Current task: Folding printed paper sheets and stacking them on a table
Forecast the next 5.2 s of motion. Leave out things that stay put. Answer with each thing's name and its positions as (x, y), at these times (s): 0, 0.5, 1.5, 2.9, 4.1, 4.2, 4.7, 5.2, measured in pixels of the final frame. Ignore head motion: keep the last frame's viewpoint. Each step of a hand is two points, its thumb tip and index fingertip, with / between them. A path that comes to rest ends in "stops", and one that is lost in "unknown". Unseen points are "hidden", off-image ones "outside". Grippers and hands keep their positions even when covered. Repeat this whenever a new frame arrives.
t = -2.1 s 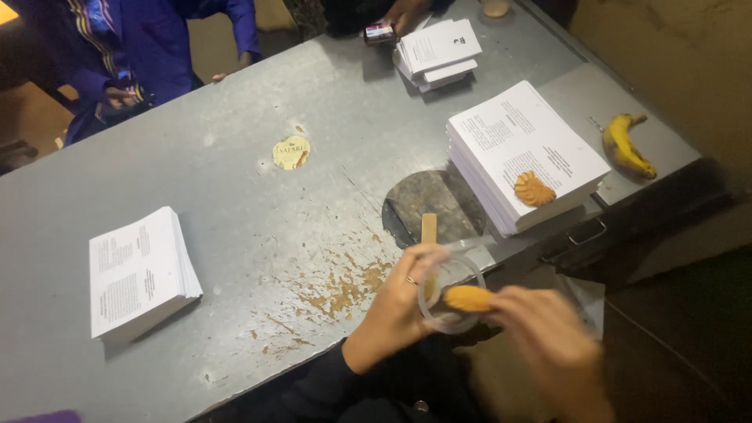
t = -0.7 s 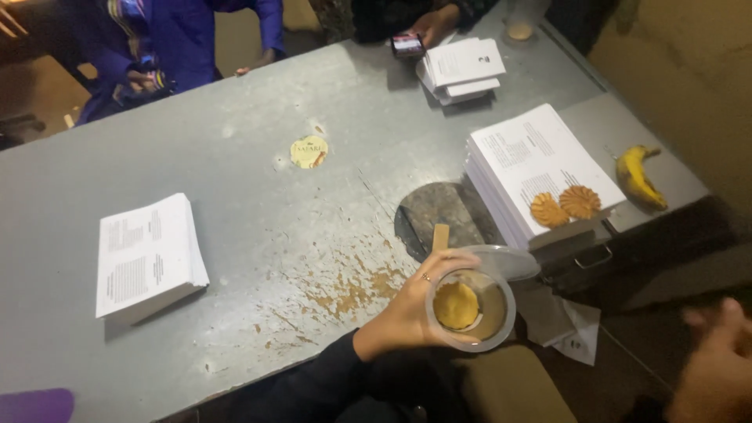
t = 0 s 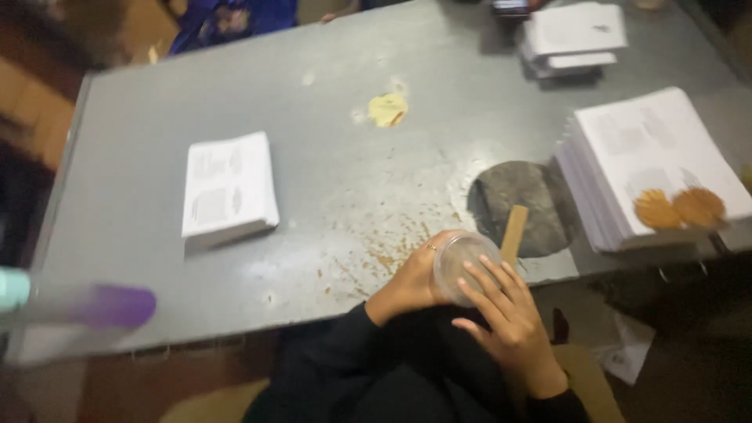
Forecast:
clear plastic cookie container with lid: (466, 270) (405, 241) (401, 257) (435, 275) (480, 280) (481, 282) (482, 292) (461, 280)
left hand: (473, 291)/(473, 239) (432, 260)/(424, 210) (423, 276)/(416, 227) (445, 246)/(441, 211) (424, 250)/(434, 226) (423, 247)/(433, 225) (422, 257)/(437, 228) (428, 244)/(429, 223)
right hand: (457, 314)/(461, 282) (408, 251)/(398, 217) (412, 273)/(411, 239) (493, 266)/(515, 204) (530, 296)/(480, 254) (528, 298)/(476, 256) (511, 330)/(487, 256) (457, 304)/(476, 267)

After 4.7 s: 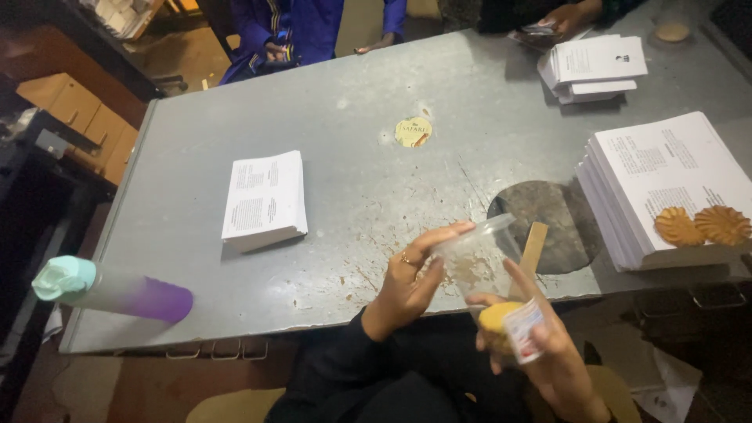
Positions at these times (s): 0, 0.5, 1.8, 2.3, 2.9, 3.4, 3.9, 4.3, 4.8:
clear plastic cookie container with lid: (497, 288) (478, 281) (695, 32) (725, 25) outside hidden hidden hidden hidden
left hand: (442, 259)/(456, 232) (449, 249)/(449, 230) (690, 49)/outside (716, 46)/outside (640, 58)/(645, 49) (306, 247)/(314, 244) (288, 294)/(275, 275) (235, 212)/(207, 214) (248, 205)/(242, 202)
right hand: (528, 331)/(506, 264) (477, 312)/(495, 273) (471, 277)/(445, 273) unknown

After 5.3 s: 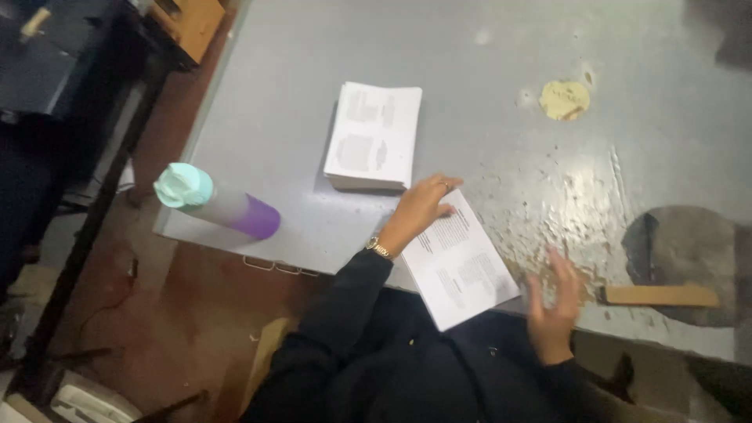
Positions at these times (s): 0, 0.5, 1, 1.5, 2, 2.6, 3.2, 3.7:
small stack of printed sheets: (374, 135) (371, 138) (352, 152) (340, 152) (351, 145) (369, 140) stops
folded printed paper sheets: (456, 258) (450, 266) (449, 265) (450, 260) (454, 252) (464, 241) (468, 245) (494, 236)
left hand: (454, 211)/(458, 181) (416, 164)/(406, 133) (342, 204)/(365, 181) (335, 157)/(289, 163) (346, 114)/(312, 108) (397, 99)/(401, 85) (445, 224)/(441, 192) (510, 270)/(512, 237)
right hand: (531, 280)/(545, 258) (478, 310)/(475, 295) (481, 303)/(475, 293) (480, 303)/(477, 289) (481, 300)/(479, 280) (474, 294)/(483, 270) (469, 299)/(481, 277) (513, 286)/(521, 272)

